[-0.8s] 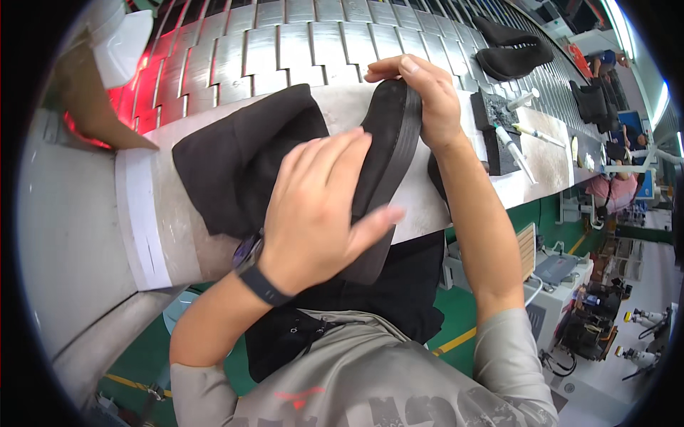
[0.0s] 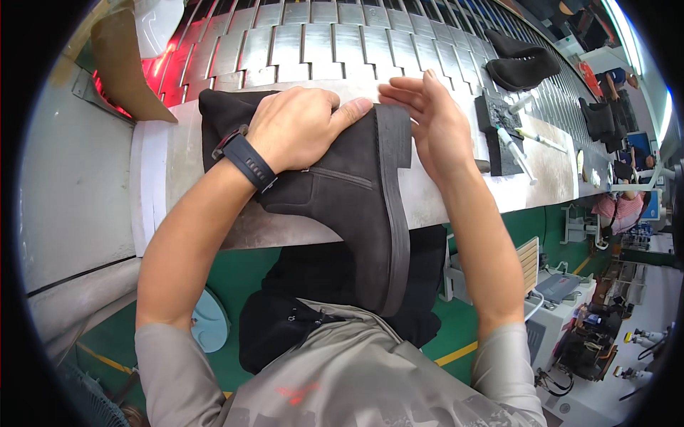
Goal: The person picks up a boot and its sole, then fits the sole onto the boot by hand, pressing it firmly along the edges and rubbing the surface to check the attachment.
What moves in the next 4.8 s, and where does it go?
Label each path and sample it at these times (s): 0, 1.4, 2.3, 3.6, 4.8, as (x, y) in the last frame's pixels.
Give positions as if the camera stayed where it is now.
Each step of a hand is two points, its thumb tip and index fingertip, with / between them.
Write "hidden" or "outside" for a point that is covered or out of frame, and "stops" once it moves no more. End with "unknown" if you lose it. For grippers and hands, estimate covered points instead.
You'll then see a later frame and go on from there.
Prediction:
black suede zip boot with sole: (326, 187) (340, 186) (497, 146) (448, 259) (370, 278)
left hand: (360, 102)/(321, 121) (334, 96)/(329, 92) (497, 194)/(484, 99) (487, 355)/(498, 336) (324, 232)/(334, 158)
right hand: (423, 69)/(392, 77) (366, 274)/(414, 208) (558, 135)/(541, 107) (469, 341)/(521, 263) (347, 321)/(340, 261)

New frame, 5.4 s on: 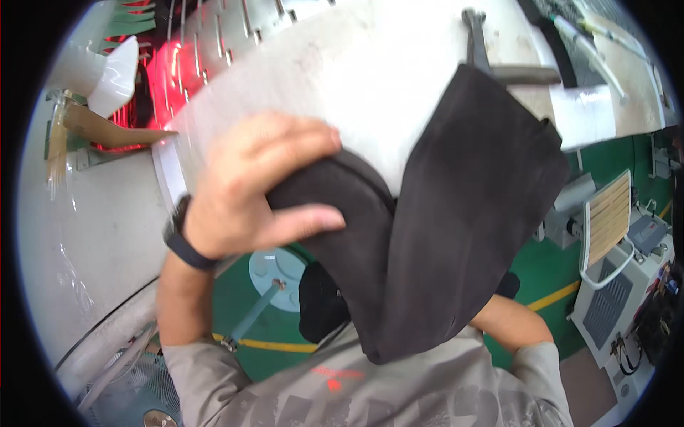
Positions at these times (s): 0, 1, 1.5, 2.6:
black suede zip boot with sole: (401, 256) (458, 205) (441, 213) outside
left hand: (330, 220)/(331, 136) (217, 69)/(308, 52) (298, 41)/(340, 80) (370, 88)/(357, 75)
right hand: (394, 300)/(383, 220) (470, 293)/(445, 205) (448, 317)/(420, 247) outside

